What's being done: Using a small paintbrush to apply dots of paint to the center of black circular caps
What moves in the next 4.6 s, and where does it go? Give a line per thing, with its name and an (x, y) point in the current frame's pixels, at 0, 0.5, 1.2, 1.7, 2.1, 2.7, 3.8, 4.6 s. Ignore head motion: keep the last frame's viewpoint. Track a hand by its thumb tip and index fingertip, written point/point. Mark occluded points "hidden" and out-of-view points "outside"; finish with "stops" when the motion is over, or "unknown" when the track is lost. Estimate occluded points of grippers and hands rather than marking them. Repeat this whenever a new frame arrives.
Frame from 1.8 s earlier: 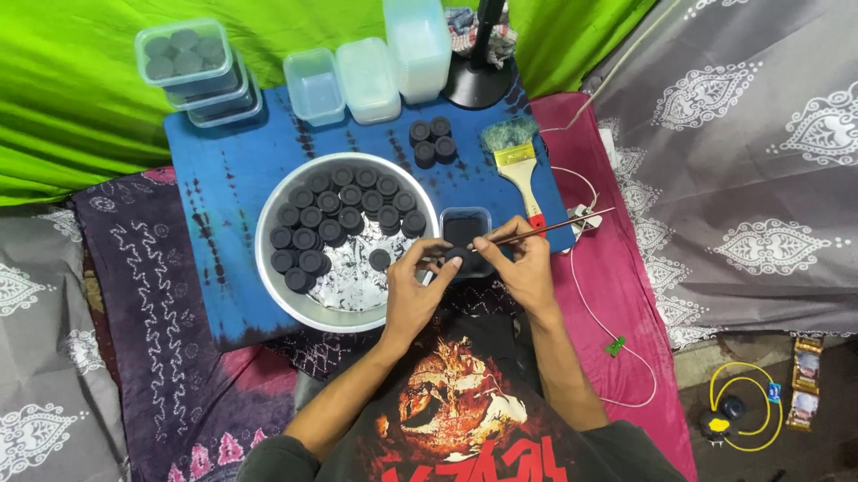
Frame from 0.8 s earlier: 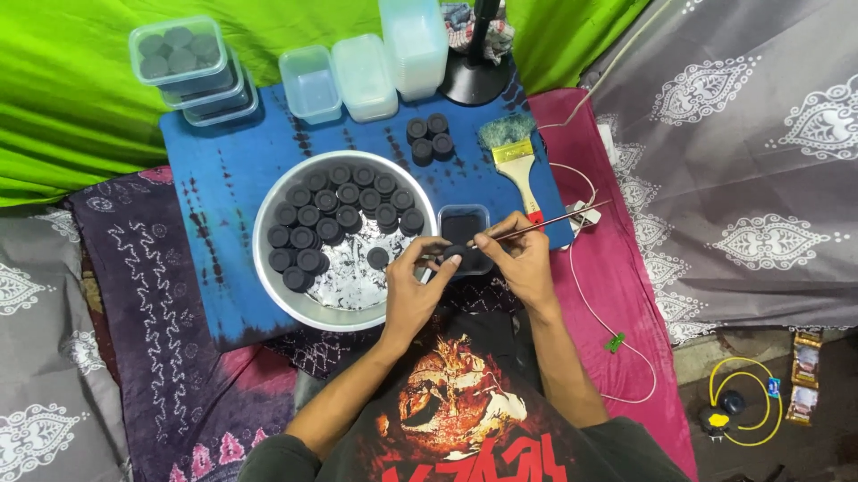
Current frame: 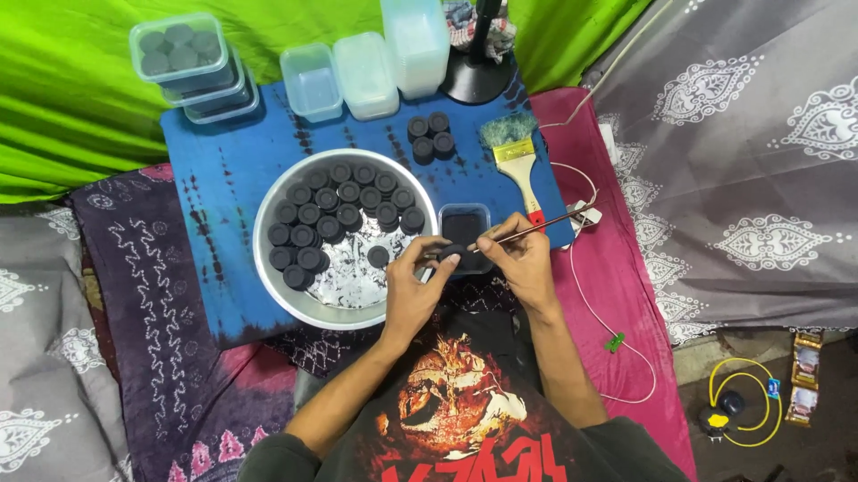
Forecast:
thin red-handled paintbrush: (535, 228) (541, 228) (545, 235) (546, 232) (547, 233) (536, 225) (536, 248) (541, 250)
left hand: (456, 255)/(450, 240) (456, 251)/(451, 228) (451, 249)/(443, 232) (471, 266)/(460, 233) (468, 267)/(457, 236) (459, 266)/(447, 240) (456, 262)/(446, 235) (459, 259)/(452, 236)
right hand: (474, 238)/(490, 241) (473, 238)/(489, 238) (471, 243)/(487, 240) (472, 245)/(472, 240) (471, 250)/(475, 239) (471, 252)/(477, 240) (466, 260)/(481, 255) (467, 257)/(490, 254)

